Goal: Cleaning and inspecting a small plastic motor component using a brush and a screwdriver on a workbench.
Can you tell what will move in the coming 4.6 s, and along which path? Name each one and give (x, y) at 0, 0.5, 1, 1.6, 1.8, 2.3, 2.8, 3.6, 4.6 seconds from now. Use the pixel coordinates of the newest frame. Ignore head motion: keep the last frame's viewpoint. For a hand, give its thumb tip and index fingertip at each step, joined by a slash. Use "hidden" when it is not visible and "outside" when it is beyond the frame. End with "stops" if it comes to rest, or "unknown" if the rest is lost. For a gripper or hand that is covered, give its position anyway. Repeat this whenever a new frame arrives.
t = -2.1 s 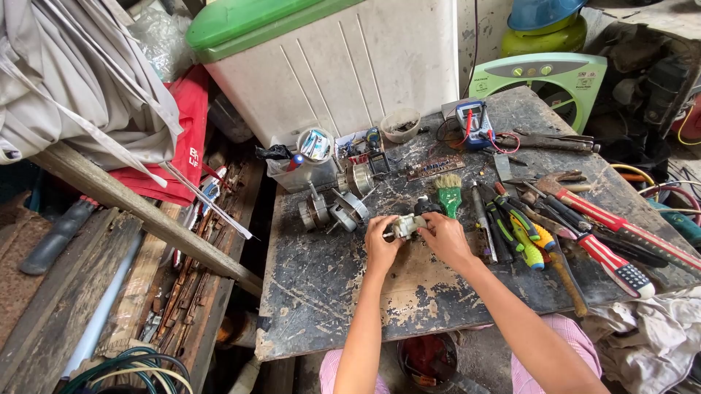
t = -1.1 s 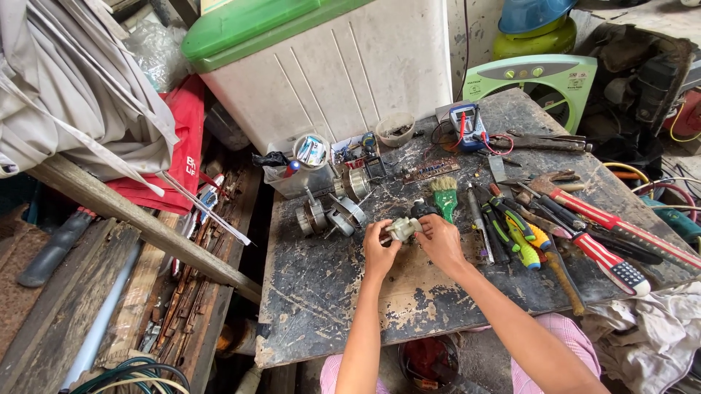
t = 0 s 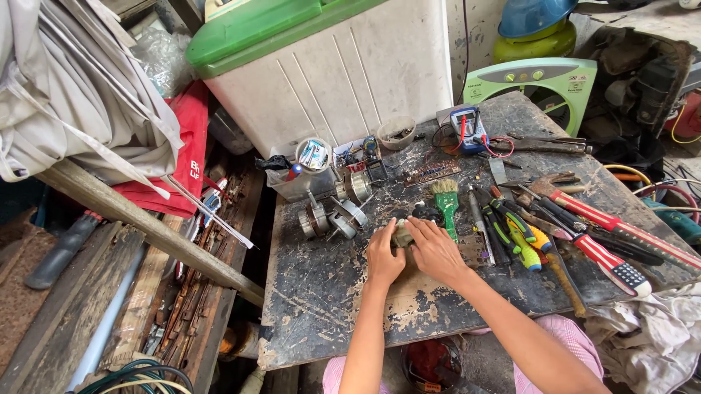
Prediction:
yellow-handled screwdriver: (539, 239) (539, 239) (539, 239) (539, 239) (539, 239) (539, 239) (539, 239) (553, 202) (455, 225)
left hand: (397, 248)/(395, 220) (399, 247)/(398, 225) (406, 255)/(397, 218) (414, 254)/(407, 225) (412, 253)/(401, 217) (406, 246)/(389, 215) stops
right hand: (414, 248)/(405, 225) (431, 229)/(420, 212) (468, 225)/(474, 221) (448, 249)/(448, 233) (445, 239)/(453, 223) (529, 201)/(535, 198) (539, 239)/(540, 229) (577, 201)/(576, 194) (462, 224)/(469, 217)

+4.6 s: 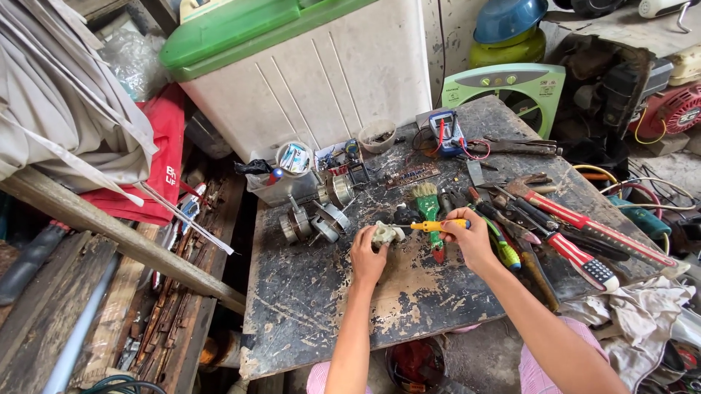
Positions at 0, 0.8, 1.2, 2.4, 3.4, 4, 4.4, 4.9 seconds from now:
off-white plastic motor gearbox: (386, 233) (387, 232) (386, 234) (376, 228) stops
yellow-handled screwdriver: (435, 225) (436, 228) (435, 236) (442, 228) (442, 229) (429, 227) (424, 232) (407, 245)
left hand: (386, 244)/(378, 227) (384, 242)/(378, 230) (387, 247)/(380, 231) (373, 237)/(366, 225) (369, 233)/(367, 224) (372, 229)/(366, 225) (364, 226)/(364, 232) (365, 228)/(366, 235)
right hand: (442, 224)/(448, 218) (442, 232)/(445, 223) (440, 238)/(441, 229) (453, 224)/(459, 222) (454, 225)/(460, 223) (435, 230)/(435, 222) (426, 244)/(421, 222) (408, 253)/(402, 239)

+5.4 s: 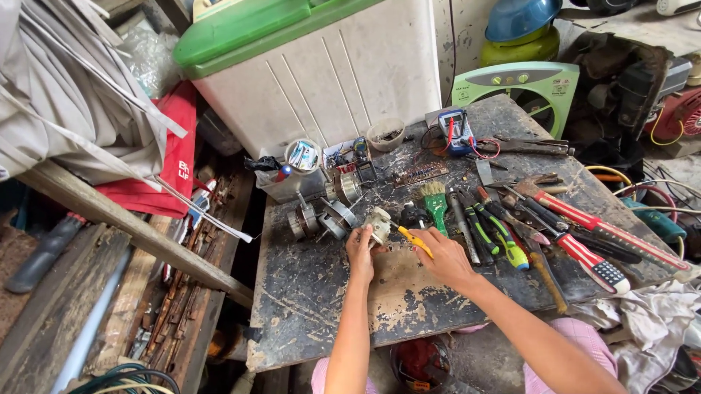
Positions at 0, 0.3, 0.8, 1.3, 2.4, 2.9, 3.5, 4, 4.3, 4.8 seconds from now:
yellow-handled screwdriver: (415, 241) (418, 239) (424, 234) (428, 231) (424, 225) (442, 217) (476, 210) (464, 207) (447, 195) (419, 174)
left hand: (369, 224)/(370, 232) (369, 224)/(370, 232) (367, 223)/(367, 230) (372, 223)/(371, 229) (371, 224)/(366, 227) (374, 224)/(367, 226) (378, 226)/(366, 226) (379, 226)/(367, 227) (381, 223)/(369, 226) (384, 221)/(373, 222)
right hand: (417, 249)/(409, 233) (421, 246)/(413, 231) (424, 244)/(413, 231) (423, 245)/(410, 233) (424, 238)/(414, 227) (449, 222)/(447, 213) (486, 222)/(487, 218) (471, 234)/(470, 222) (455, 227)/(458, 214) (389, 170)/(388, 164)

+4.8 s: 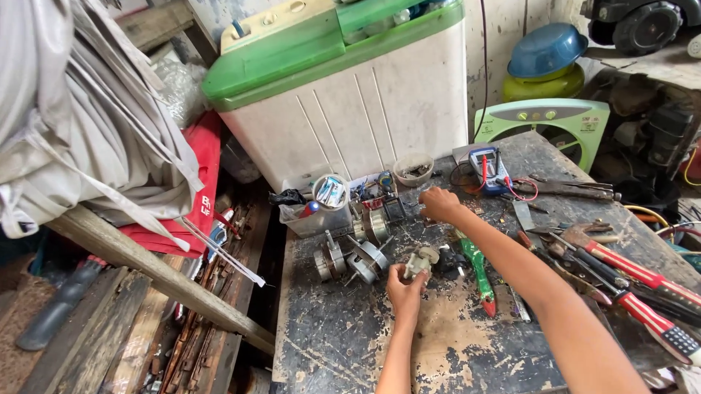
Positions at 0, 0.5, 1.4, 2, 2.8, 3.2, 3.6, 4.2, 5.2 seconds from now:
brown circuit board: (461, 215) (461, 215) (461, 215) (461, 215) (444, 205) (426, 193) (420, 203) stops
right hand: (422, 212)/(421, 205) (422, 211)/(423, 208) (417, 218)/(415, 213) (411, 219)/(413, 216) (420, 197)/(423, 195) (423, 197)/(416, 194) (435, 216)/(430, 218) (422, 217)/(420, 216) (415, 226)/(416, 224)

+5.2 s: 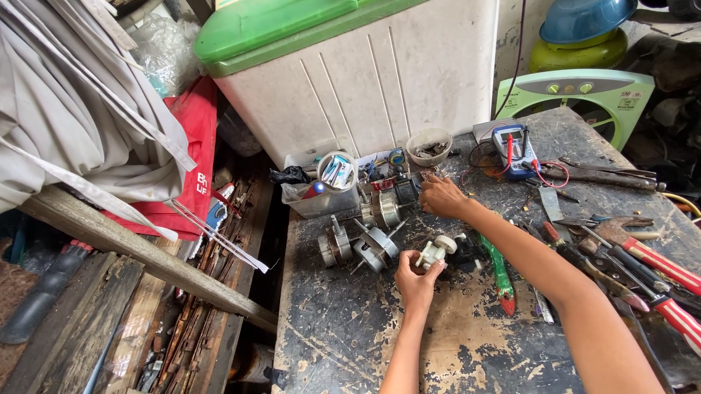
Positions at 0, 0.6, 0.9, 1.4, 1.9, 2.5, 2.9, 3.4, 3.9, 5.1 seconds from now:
yellow-handled screwdriver: (573, 282) (573, 282) (573, 282) (573, 282) (573, 282) (573, 282) (573, 282) (573, 282) (573, 282) (486, 291)
left hand: (443, 262)/(422, 257) (443, 260)/(422, 256) (443, 261)/(422, 255) (444, 261)/(423, 255) (444, 263)/(423, 257) (443, 262)/(422, 257) (444, 263)/(422, 258) (444, 263)/(424, 258) (445, 267)/(425, 263) (419, 258)/(415, 261)
right hand: (425, 210)/(426, 207) (402, 224)/(399, 222) (402, 224)/(398, 221) (407, 210)/(406, 209) (426, 213)/(426, 212) (423, 210)/(426, 209) (425, 211)/(427, 210) (461, 232)/(465, 228) (505, 248)/(504, 246) (483, 289)/(473, 277)

